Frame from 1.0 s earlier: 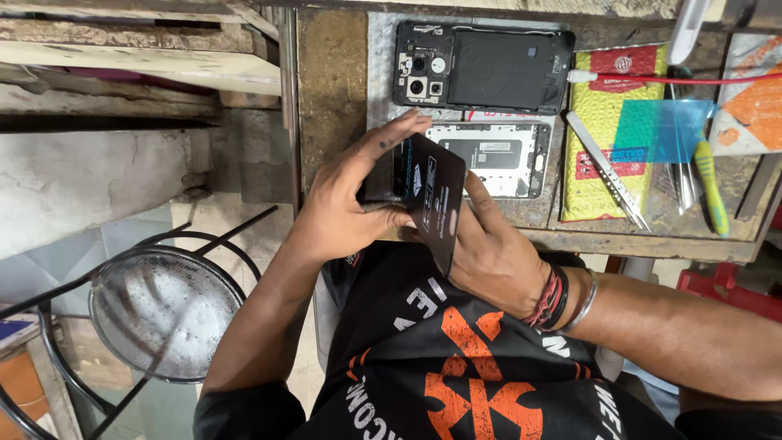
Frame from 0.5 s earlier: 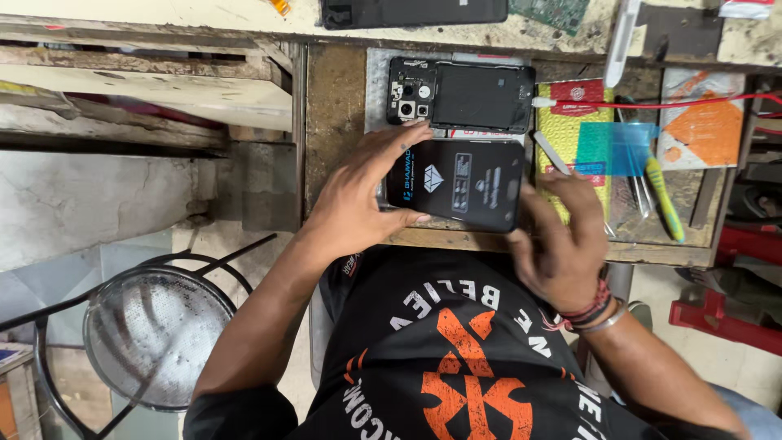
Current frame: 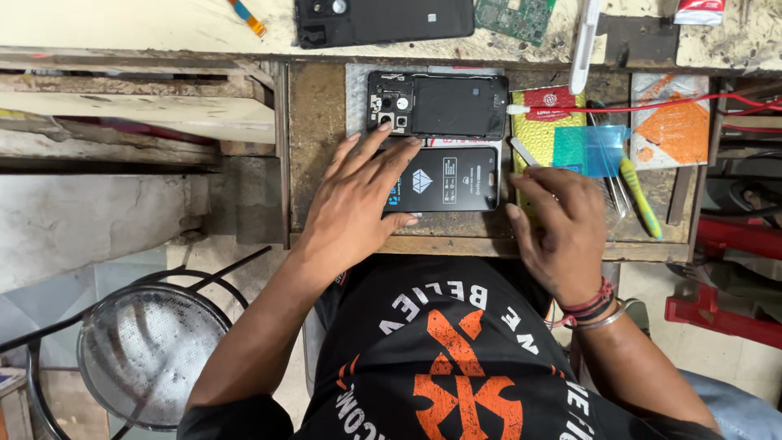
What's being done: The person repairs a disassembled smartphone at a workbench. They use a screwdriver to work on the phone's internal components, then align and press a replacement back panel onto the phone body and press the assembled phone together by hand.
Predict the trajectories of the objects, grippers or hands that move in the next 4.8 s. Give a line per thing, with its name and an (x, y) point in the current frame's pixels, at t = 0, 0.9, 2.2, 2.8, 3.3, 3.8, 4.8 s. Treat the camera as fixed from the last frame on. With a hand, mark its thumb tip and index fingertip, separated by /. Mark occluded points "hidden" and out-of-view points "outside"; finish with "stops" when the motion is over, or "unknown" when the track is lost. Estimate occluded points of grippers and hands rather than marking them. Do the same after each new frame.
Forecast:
black replacement screen with diamond logo: (442, 180) (444, 178) (486, 238) hidden hidden hidden hidden
black smartphone with open back: (437, 104) (437, 104) (437, 104) (437, 104) (437, 104) (437, 104) (422, 96)
left hand: (412, 222)/(414, 140) (424, 219)/(416, 136) (445, 252)/(480, 186) (391, 235)/(387, 172) (389, 217)/(384, 166) (389, 206)/(385, 161) (380, 188)/(354, 117)
right hand: (513, 208)/(519, 180) (502, 199)/(497, 176) (499, 248)/(492, 239) outside outside outside (430, 139)/(435, 55)

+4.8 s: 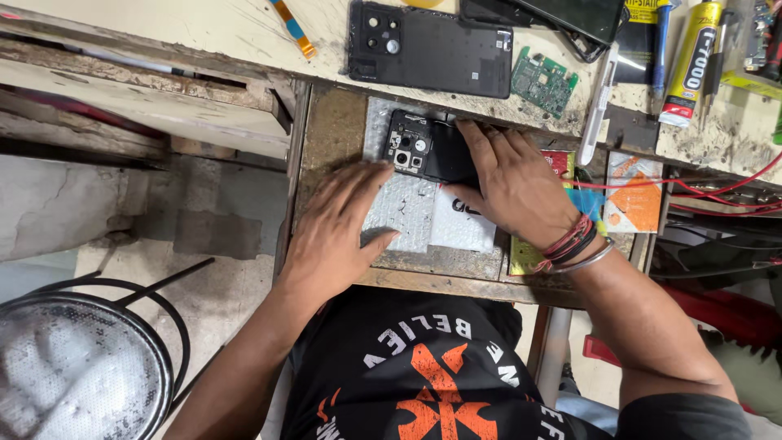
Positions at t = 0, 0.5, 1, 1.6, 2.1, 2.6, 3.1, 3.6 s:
black smartphone with open back: (447, 152) (445, 223) (465, 212) (462, 210) (464, 207) (469, 203) (477, 210) (478, 212)
red charging cable with white plug: (641, 182) (662, 204) (660, 201) (654, 202) (656, 201) (662, 206) stops
left hand: (395, 235)/(384, 163) (410, 249)/(391, 164) (416, 215)/(420, 172) (417, 215)/(418, 169) (417, 213)/(416, 164) (481, 249)/(429, 169) (341, 160)/(328, 139) (460, 242)/(464, 241)
right hand: (447, 192)/(468, 118) (467, 261)/(460, 190) (506, 196)/(448, 195) (495, 182)/(441, 215) (499, 180)/(447, 213) (510, 179)/(444, 189) (537, 192)/(458, 188) (529, 201)/(463, 179)

